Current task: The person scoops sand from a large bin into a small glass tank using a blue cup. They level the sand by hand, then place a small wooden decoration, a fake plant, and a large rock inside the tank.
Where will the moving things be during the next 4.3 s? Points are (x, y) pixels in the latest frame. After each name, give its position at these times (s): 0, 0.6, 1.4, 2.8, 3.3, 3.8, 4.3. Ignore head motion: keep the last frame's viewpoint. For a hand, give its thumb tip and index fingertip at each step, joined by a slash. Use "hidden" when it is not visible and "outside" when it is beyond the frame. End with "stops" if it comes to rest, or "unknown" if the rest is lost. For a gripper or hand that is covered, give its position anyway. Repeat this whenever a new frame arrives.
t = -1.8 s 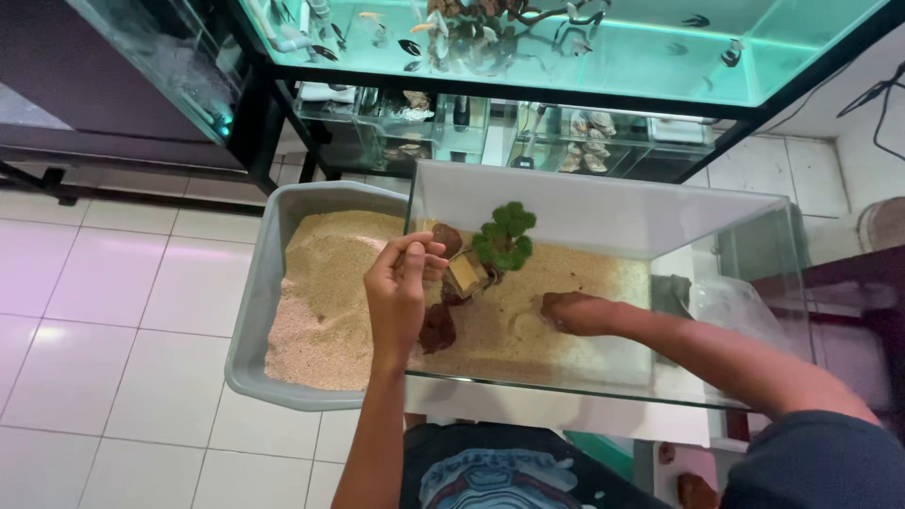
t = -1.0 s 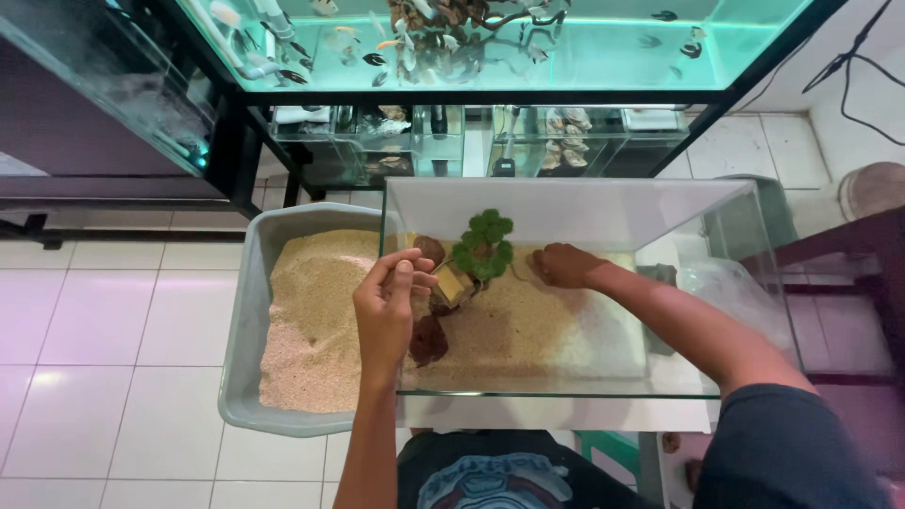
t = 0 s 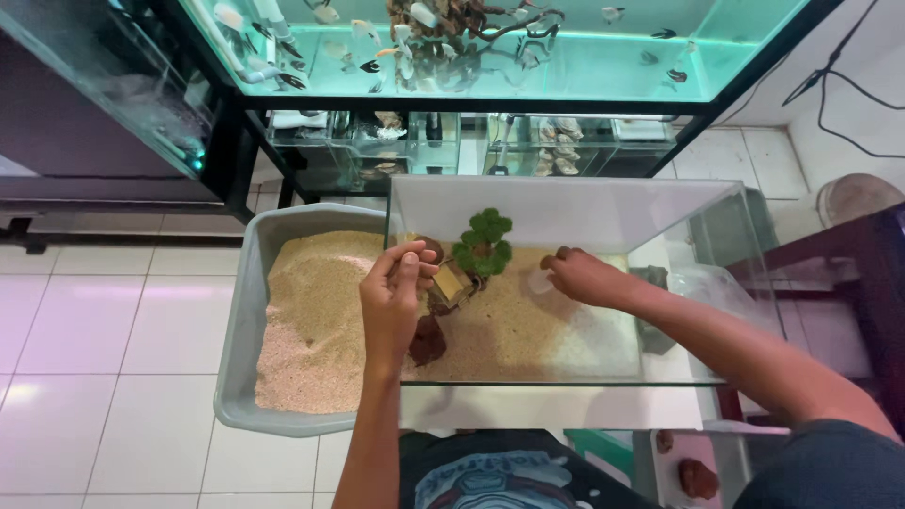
clear cut-bottle scoop with blue cap: (542, 280) (416, 306) (329, 285) (307, 369) (301, 361) (274, 349) (285, 321)
left hand: (408, 255)/(424, 246) (375, 287)/(376, 256) (267, 360)/(269, 342) (267, 361)/(279, 353) (228, 340)/(267, 330) (225, 320)/(269, 313) (241, 261)/(286, 276)
right hand: (551, 277)/(546, 267) (432, 341)/(445, 284) (336, 311)/(341, 283) (329, 376)/(327, 384) (325, 367)/(313, 360) (295, 361)/(286, 349) (290, 367)/(303, 320)

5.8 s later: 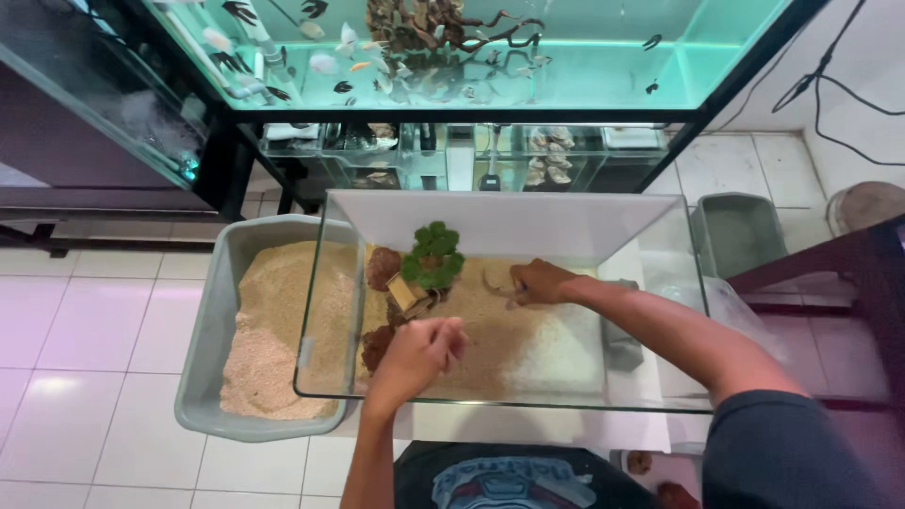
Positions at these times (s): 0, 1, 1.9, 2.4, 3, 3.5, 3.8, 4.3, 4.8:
clear cut-bottle scoop with blue cap: (502, 283) (470, 266) (479, 275) (490, 281) (487, 290) (494, 346) (489, 356) (478, 356) (476, 353)
left hand: (461, 318)/(470, 356) (473, 349)/(460, 374) (471, 350)/(468, 372) (472, 350)/(471, 368) (471, 349)/(472, 366) (489, 380)/(484, 313) (492, 389)/(497, 350) (490, 379)/(484, 354) (472, 375)/(468, 365)
right hand: (517, 305)/(520, 290) (464, 265)/(464, 266) (490, 275)/(488, 272) (487, 279)/(483, 278) (487, 283)/(485, 287) (507, 368)/(501, 342) (499, 373)/(498, 349) (487, 379)/(477, 352) (515, 270)/(475, 258)

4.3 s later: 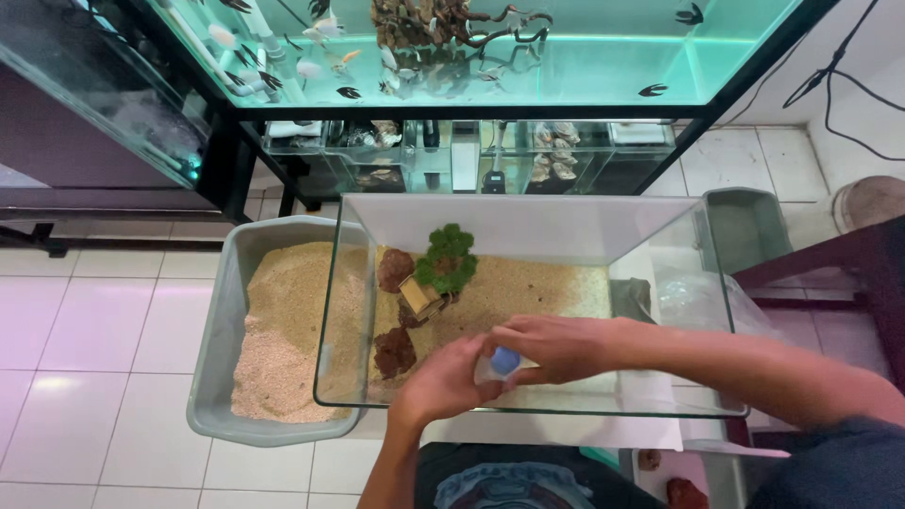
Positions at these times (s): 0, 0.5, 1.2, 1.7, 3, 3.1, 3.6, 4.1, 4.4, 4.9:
left hand: (509, 387)/(502, 360) (490, 383)/(485, 371) (495, 379)/(485, 370) stops
right hand: (507, 387)/(496, 359) (526, 271)/(485, 260) (507, 281)/(476, 262) (506, 303)/(484, 273) (491, 298)/(463, 277) (487, 291)/(457, 273) (520, 308)/(490, 270) (520, 301)/(485, 276) (506, 302)/(474, 279) (512, 302)/(484, 277)

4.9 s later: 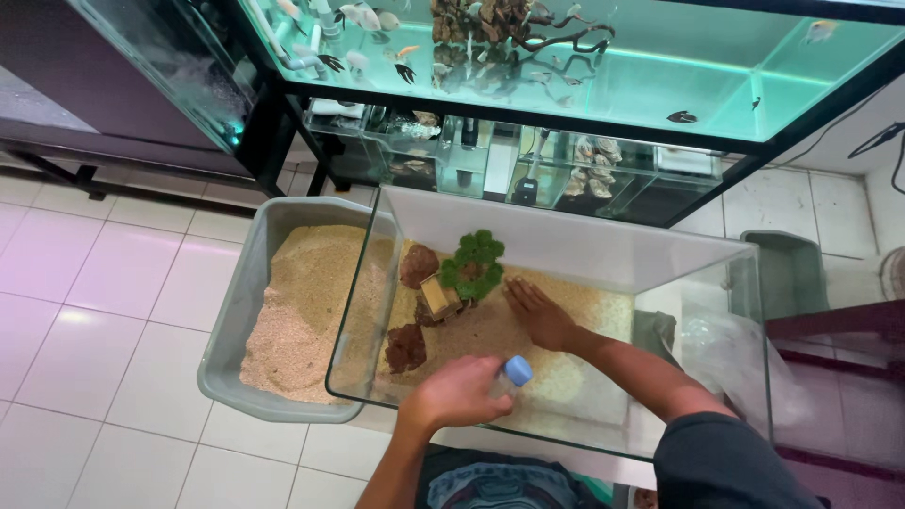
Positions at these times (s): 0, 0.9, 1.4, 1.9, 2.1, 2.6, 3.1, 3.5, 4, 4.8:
clear cut-bottle scoop with blue cap: (509, 376) (510, 376) (509, 371) (501, 352) (503, 341) (504, 324) (366, 307) (300, 323) (317, 358) (313, 354)
left hand: (506, 402)/(493, 389) (507, 401)/(493, 393) (506, 400)/(493, 393) (514, 390)/(492, 353) (508, 380)/(504, 340) (491, 373)/(497, 311) (314, 356)/(302, 306) (256, 359)/(244, 314) (249, 354)/(257, 330) (279, 383)/(294, 361)
right hand: (528, 318)/(504, 289) (537, 328)/(512, 292) (531, 316)/(497, 292) (530, 335)/(508, 343) (541, 374)/(518, 348) (507, 357)/(513, 324) (309, 341)/(320, 302) (262, 353)/(252, 327) (281, 364)/(284, 336) (290, 398)/(285, 366)

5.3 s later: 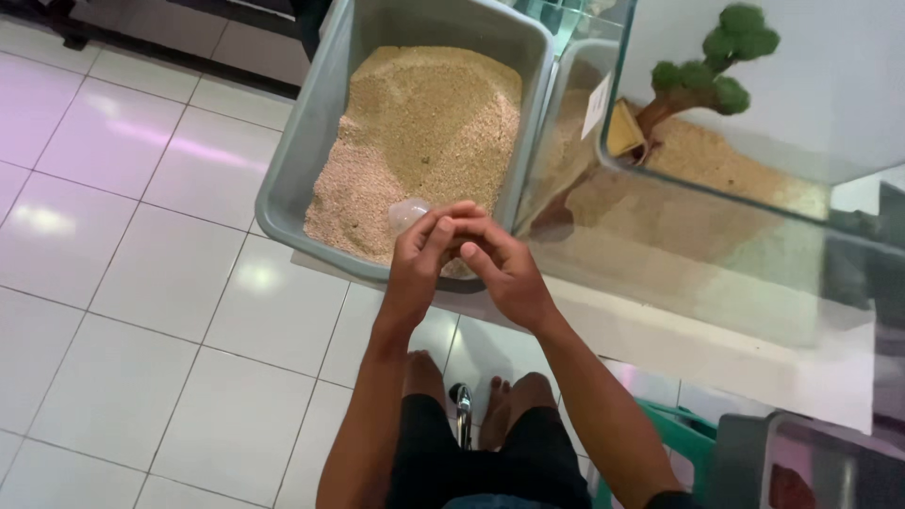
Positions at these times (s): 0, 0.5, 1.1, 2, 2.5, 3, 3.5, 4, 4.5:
large reddish-brown rock: (792, 489) (792, 489) (792, 489) (792, 489) (778, 469) (847, 500) outside (713, 498) (589, 487)
left hand: (445, 216)/(469, 202) (461, 279)/(485, 261) (691, 442)/(706, 439) outside (814, 505)/(831, 493) (829, 505)/(839, 495) outside outside/(705, 453) (565, 488)/(605, 484)
right hand: (468, 244)/(451, 223) (470, 315)/(462, 275) (678, 478)/(690, 439) outside (758, 469)/(790, 454) (827, 504)/(860, 502) outside outside/(743, 477) outside/(648, 430)

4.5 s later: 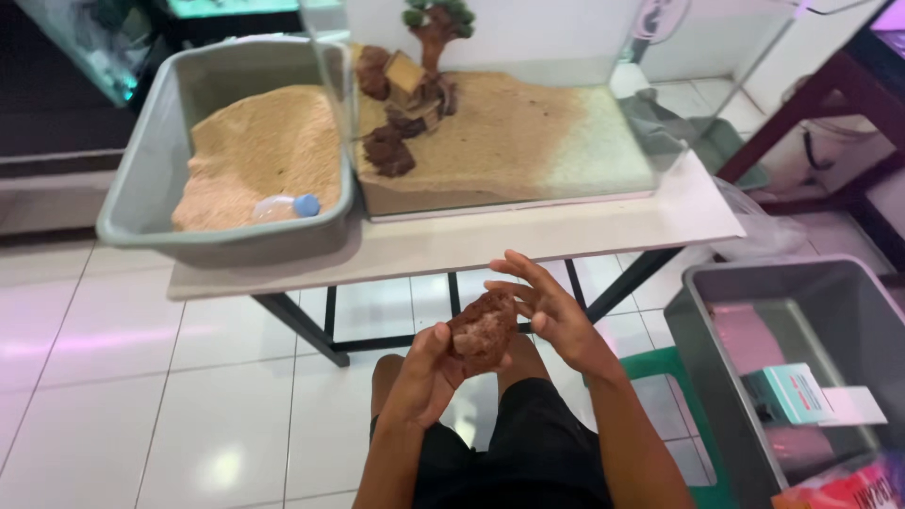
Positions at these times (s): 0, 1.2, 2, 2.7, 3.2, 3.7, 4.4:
large reddish-brown rock: (482, 332) (453, 321) (454, 320) (454, 301) (447, 206) (475, 3) outside
left hand: (444, 324)/(499, 328) (422, 323)/(434, 307) (409, 301)/(443, 302) (417, 277)/(451, 259) (411, 176)/(447, 168) outside outside
right hand: (539, 320)/(507, 254) (489, 303)/(468, 270) (453, 362)/(471, 289) (446, 344)/(465, 269) (434, 244)/(458, 170) (470, 72)/outside outside

